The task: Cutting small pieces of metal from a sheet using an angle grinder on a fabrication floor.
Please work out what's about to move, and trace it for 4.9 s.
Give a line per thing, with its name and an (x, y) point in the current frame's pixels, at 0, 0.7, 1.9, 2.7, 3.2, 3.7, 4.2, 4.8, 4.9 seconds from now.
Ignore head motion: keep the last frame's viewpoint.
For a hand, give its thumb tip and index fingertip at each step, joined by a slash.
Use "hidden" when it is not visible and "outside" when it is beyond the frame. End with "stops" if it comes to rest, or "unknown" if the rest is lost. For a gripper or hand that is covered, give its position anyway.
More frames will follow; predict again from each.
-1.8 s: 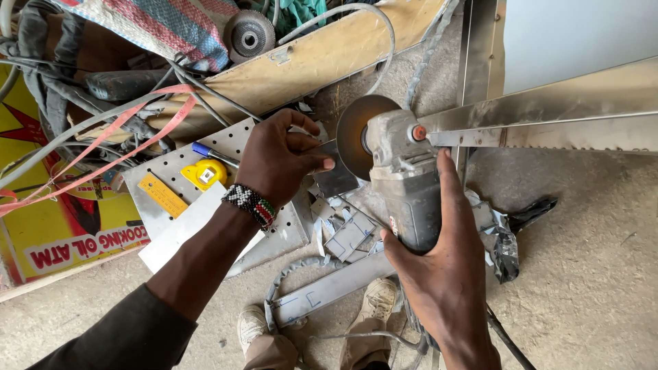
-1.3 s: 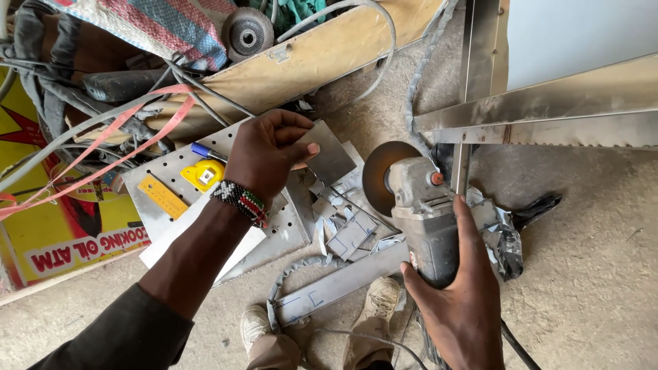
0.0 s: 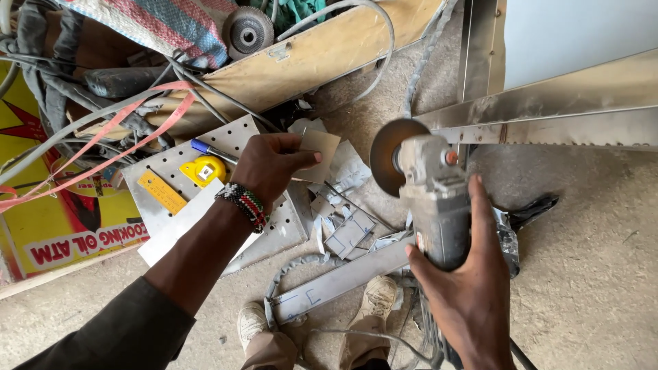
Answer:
angle grinder: (434, 200) (413, 212) (435, 223) (420, 196) (439, 203) (427, 223) (422, 209) (434, 209) (444, 200)
small square metal piece: (316, 155) (330, 161) (328, 154) (336, 160) (336, 148) (266, 192) (259, 190) stops
left hand: (319, 158)/(316, 150) (329, 166)/(322, 150) (331, 161)/(322, 142) (338, 165)/(323, 142) (327, 153)/(308, 133) (246, 185)/(260, 167) (323, 215)/(319, 197) (345, 209)/(352, 207) (342, 199)/(355, 194)
right hand: (405, 251)/(480, 177) (393, 264)/(452, 190) (414, 271)/(478, 199) (401, 251)/(463, 175) (415, 253)/(485, 183) (410, 265)/(464, 202) (412, 242)/(449, 194) (423, 246)/(470, 192) (427, 243)/(484, 184)

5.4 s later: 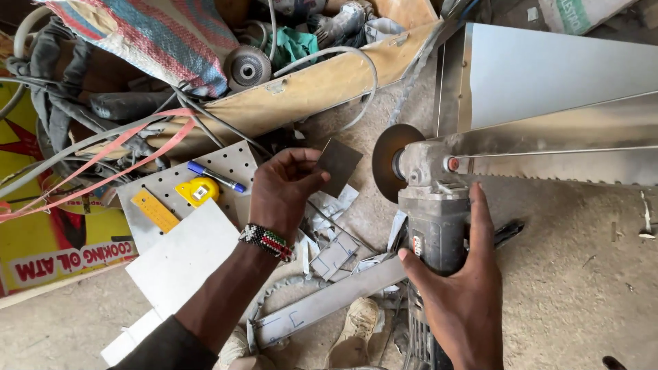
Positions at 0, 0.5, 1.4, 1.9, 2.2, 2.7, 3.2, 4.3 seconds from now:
angle grinder: (432, 203) (402, 205) (407, 209) (411, 224) (407, 194) (402, 239) (403, 198) (403, 224)
small square metal piece: (337, 168) (329, 178) (328, 163) (323, 165) (336, 172) (328, 158) (335, 167) (328, 164)
left hand: (329, 177)/(320, 159) (323, 177)/(319, 158) (319, 163)/(315, 149) (318, 166)/(314, 150) (332, 170)/(323, 160) (321, 158)/(315, 151) (334, 168)/(328, 158) (325, 165)/(319, 159)
right hand: (405, 252)/(481, 184) (384, 259)/(439, 190) (386, 261)/(446, 191) (388, 271)/(448, 205) (383, 245)/(451, 178) (383, 282)/(438, 221) (384, 248)/(442, 180) (380, 270)/(442, 208)

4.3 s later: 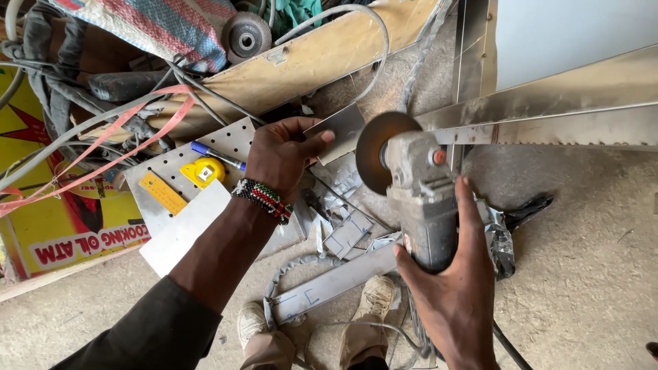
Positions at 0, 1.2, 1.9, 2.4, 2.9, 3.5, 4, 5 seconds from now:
angle grinder: (422, 197) (425, 172) (411, 208) (404, 164) (377, 228) (242, 195) (178, 230) (123, 254)
small square metal piece: (336, 134) (328, 138) (322, 124) (327, 135) (244, 156) (200, 307) hidden hidden
left hand: (333, 134)/(327, 128) (321, 136)/(316, 133) (316, 124)/(311, 127) (323, 130)/(323, 129) (230, 157)/(230, 164) (224, 333)/(205, 271) (177, 346)/(143, 308) (109, 302)/(132, 280)
right hand: (396, 249)/(468, 178) (394, 230)/(478, 147) (389, 258)/(452, 187) (380, 221)/(452, 137) (348, 257)/(402, 195) (223, 202)/(248, 173) (169, 232)/(194, 208) (131, 250)/(125, 241)

